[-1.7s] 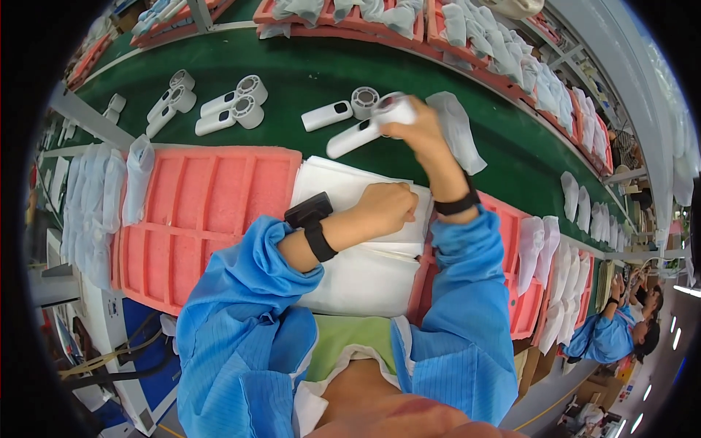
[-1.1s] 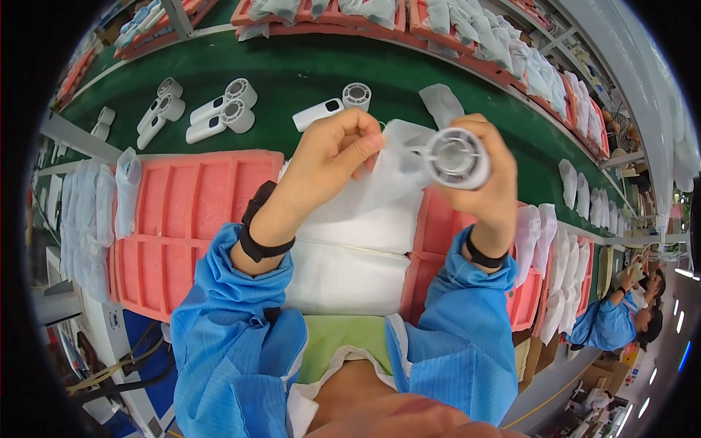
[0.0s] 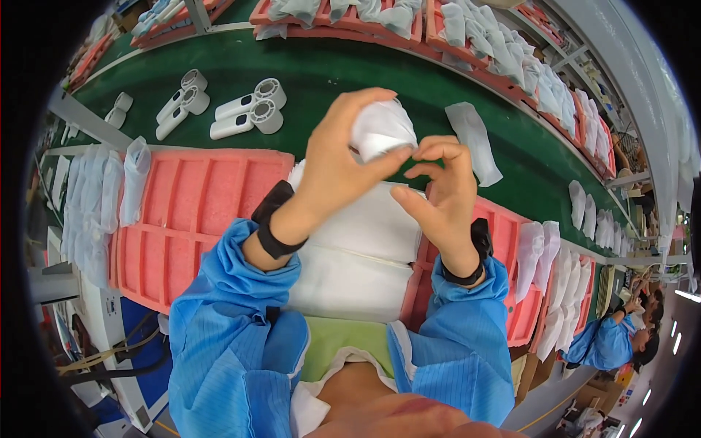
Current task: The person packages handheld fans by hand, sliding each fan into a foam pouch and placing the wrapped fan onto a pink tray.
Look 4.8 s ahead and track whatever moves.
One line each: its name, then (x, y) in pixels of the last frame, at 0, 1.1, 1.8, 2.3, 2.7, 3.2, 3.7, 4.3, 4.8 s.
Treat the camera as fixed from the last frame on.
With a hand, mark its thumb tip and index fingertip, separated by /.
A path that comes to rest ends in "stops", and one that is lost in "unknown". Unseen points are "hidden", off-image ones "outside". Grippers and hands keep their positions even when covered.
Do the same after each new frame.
white handheld fan: (340, 113) (340, 113) (435, 128) (424, 153) (415, 149) (384, 140) (390, 126) hidden hidden
white foam pouch: (382, 129) (447, 121) (475, 150) stops
white foam pouch: hidden (367, 208) (369, 215) (377, 155) (395, 136) (385, 138) (399, 126) (408, 119) (403, 120)
left hand: (399, 153)/(392, 98) (417, 210)/(409, 193) (405, 201)/(401, 196) (385, 133)/(382, 135) (410, 180)/(412, 174) (398, 160)/(404, 116) (402, 157)/(380, 116) (407, 139)/(392, 124) (395, 133)/(376, 130)
right hand: (394, 181)/(431, 135) (440, 143)/(457, 128) (451, 140)/(472, 117) (414, 172)/(443, 128) (400, 166)/(419, 112) (397, 177)/(424, 130) (403, 163)/(414, 133) (415, 157)/(426, 126) (409, 158)/(421, 132)

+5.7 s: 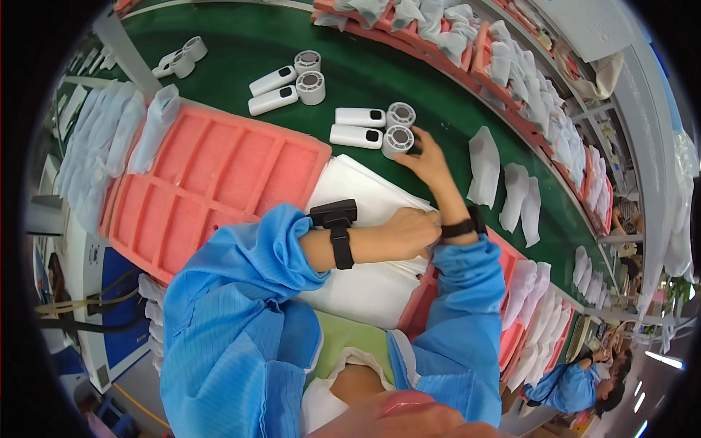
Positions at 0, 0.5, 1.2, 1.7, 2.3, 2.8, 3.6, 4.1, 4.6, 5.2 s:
white handheld fan: (375, 138) (503, 170) (447, 179) (451, 178) (442, 157) hidden hidden hidden hidden hidden
white handheld fan: (376, 116) (376, 116) (376, 116) (376, 116) (376, 116) (376, 116) (489, 137) (519, 166) (459, 163) (457, 164)
white foam pouch: (372, 208) (395, 218) (466, 136) (475, 162) (478, 150) (494, 145) (539, 199) stops
white foam pouch: hidden hidden hidden hidden hidden (389, 222) (397, 227) (439, 165) (439, 128) (456, 156)
left hand: (422, 252)/(423, 238) (431, 222)/(429, 216) (446, 166)/(444, 168) (439, 193)/(464, 166) (446, 182)/(447, 158) (434, 211)/(435, 196) (424, 223)/(421, 217) (432, 160)/(427, 161) (439, 153)/(445, 156) (427, 182)/(455, 150)
right hand: (395, 153)/(408, 129) (513, 198)/(531, 171) (430, 185)/(461, 143) (433, 188)/(473, 157) (432, 185)/(455, 161) (467, 175)/(481, 168) (490, 163)/(509, 140) (505, 202)/(535, 184) (440, 185)/(464, 148) (432, 190)/(468, 162)

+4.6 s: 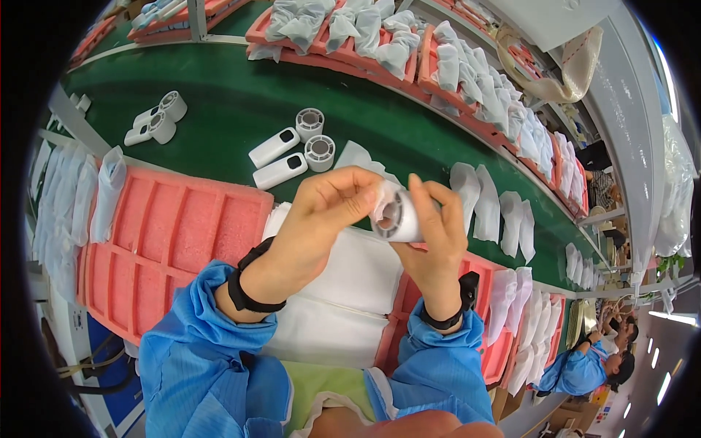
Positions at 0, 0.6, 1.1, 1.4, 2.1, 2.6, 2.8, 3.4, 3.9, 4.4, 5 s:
white handheld fan: (394, 210) (395, 205) (404, 197) (402, 207) (392, 196) hidden hidden hidden hidden hidden hidden
white handheld fan: (296, 163) (296, 163) (296, 163) (296, 163) (296, 163) (296, 163) (296, 163) (296, 163) (347, 207) (501, 260) (493, 284)
white foam pouch: (364, 172) (392, 198) (407, 190) (415, 192) (400, 200) (409, 193) (415, 228) (453, 175) (481, 204) stops
white foam pouch: hidden hidden hidden hidden hidden hidden hidden (330, 252) (331, 251) (359, 272) (370, 197)
left hand: (377, 193)/(386, 195) (376, 222)/(401, 181) (386, 220)/(389, 212) (385, 218)/(381, 203) (381, 192)/(368, 178) (365, 168)/(358, 173) (365, 168)/(361, 173) (395, 282)/(388, 271) (392, 280)/(385, 269) (389, 258)/(381, 254) (365, 178)/(367, 178)
right hand: (391, 221)/(409, 179) (383, 229)/(420, 191) (379, 227)/(389, 183) (376, 234)/(399, 195) (377, 221)/(409, 202) (382, 218)/(414, 175) (390, 238)/(384, 197) (440, 196)/(462, 173) (357, 203)/(368, 175) (488, 232)/(508, 201) (380, 247)/(410, 200)

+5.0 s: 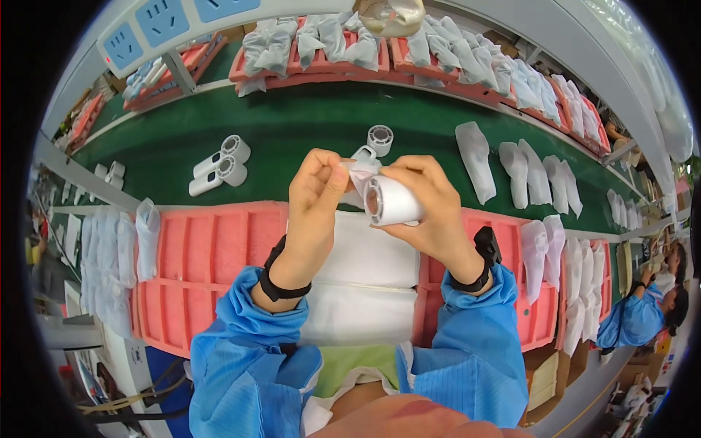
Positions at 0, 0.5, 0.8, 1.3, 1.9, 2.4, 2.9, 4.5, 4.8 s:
white handheld fan: (386, 197) (413, 183) (404, 193) (389, 191) (405, 171) hidden hidden hidden hidden
white handheld fan: (373, 146) (373, 146) (373, 146) (373, 146) (373, 146) (373, 146) (373, 146) (415, 171) (372, 207)
white foam pouch: (359, 178) (379, 171) (386, 189) (367, 184) (382, 166) (357, 171) (459, 143) (482, 170) (482, 170)
white foam pouch: hidden hidden hidden hidden hidden (354, 243) (354, 243) (362, 156) (325, 165)
left hand: (342, 163)/(346, 163) (390, 223)/(408, 206) (381, 209)/(389, 167) (365, 231)/(362, 184) (376, 205)/(363, 190) (339, 166)/(332, 155) (405, 254)/(402, 242) (361, 174)/(355, 169) (364, 182)/(360, 178)
right hand: (380, 221)/(387, 170) (385, 193)/(394, 148) (364, 212)/(392, 161) (366, 220)/(378, 170) (379, 197)/(396, 177) (372, 218)/(371, 193) (440, 157)/(461, 133) (405, 194)/(452, 169) (366, 217)/(386, 189)

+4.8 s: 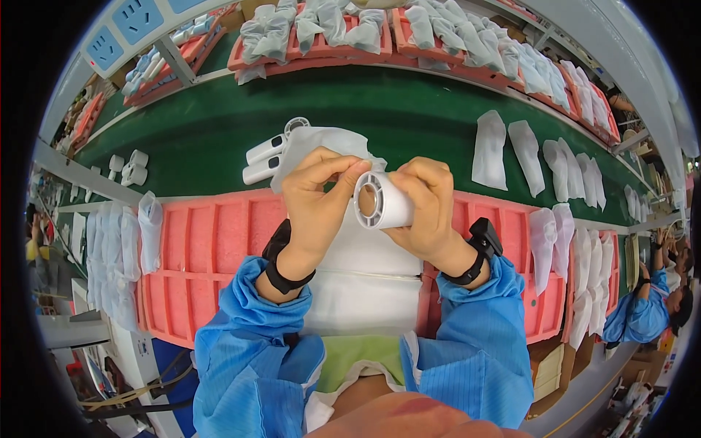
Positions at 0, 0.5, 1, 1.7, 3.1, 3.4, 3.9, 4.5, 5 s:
white handheld fan: (375, 195) (371, 190) (378, 191) (383, 173) (392, 168) hidden hidden hidden hidden
white handheld fan: (266, 168) (266, 168) (266, 168) (266, 168) (266, 168) (266, 168) (266, 168) (368, 163) (344, 193)
white foam pouch: (325, 151) (348, 199) (346, 173) (363, 173) (353, 174) (334, 180) (436, 133) (439, 146) (439, 146)
white foam pouch: hidden hidden hidden hidden hidden hidden (353, 228) (357, 229) (371, 221)
left hand: (367, 169)/(363, 164) (355, 163)/(361, 157) (380, 190)/(379, 180) (378, 190)/(393, 145) (404, 202)/(389, 173) (357, 154)/(343, 150) (409, 249)/(402, 235) (418, 243)/(408, 231) (394, 188)/(387, 187)
right hand: (370, 204)/(390, 176) (361, 219)/(376, 156) (371, 210)/(370, 146) (378, 192)/(398, 153) (403, 189)/(407, 168) (400, 203)/(398, 183) (433, 148)/(443, 126) (392, 171)/(401, 140) (489, 196)/(498, 145)

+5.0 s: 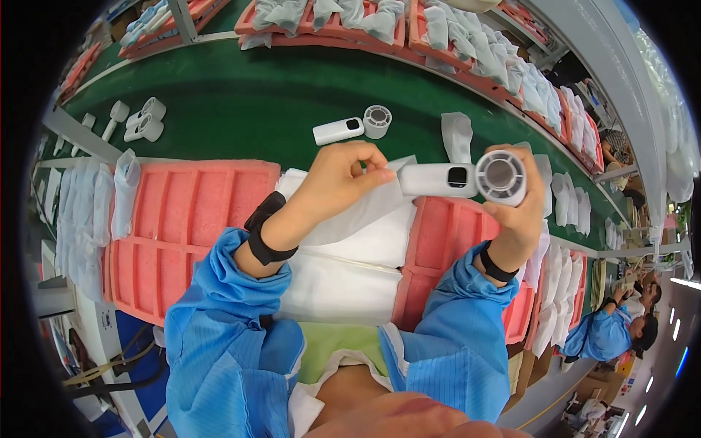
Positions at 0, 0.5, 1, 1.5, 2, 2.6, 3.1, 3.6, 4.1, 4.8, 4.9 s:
white handheld fan: (462, 178) (405, 171) (436, 154) (401, 152) (411, 139) hidden hidden hidden hidden hidden hidden
white handheld fan: (353, 126) (353, 126) (353, 126) (353, 126) (353, 126) (353, 126) (432, 139) (402, 173) (407, 163) (402, 149) (410, 137)
white foam pouch: (359, 208) (375, 137) (416, 149) (400, 151) (412, 137) (459, 127) (474, 145) stops
white foam pouch: hidden hidden hidden hidden hidden (342, 212) (363, 225) (365, 163) (387, 149) (405, 149) (414, 136)
left hand: (388, 179)/(381, 177) (378, 159)/(387, 152) (399, 199)/(417, 168) (383, 176)/(379, 127) (380, 164)/(373, 151) (398, 246)/(395, 227) (398, 214)/(392, 211) (371, 144)/(372, 145) (404, 203)/(418, 192) (390, 203)/(395, 151) (380, 157)/(364, 120)
right hand: (482, 201)/(498, 154) (377, 191)/(401, 131) (402, 161)/(429, 125) (382, 190)/(391, 152) (389, 176)/(400, 149) (440, 138)/(461, 113) (439, 146)/(456, 124) (394, 199)/(415, 149) (396, 176)/(413, 132) (381, 198)/(395, 163) (395, 180)/(411, 154)

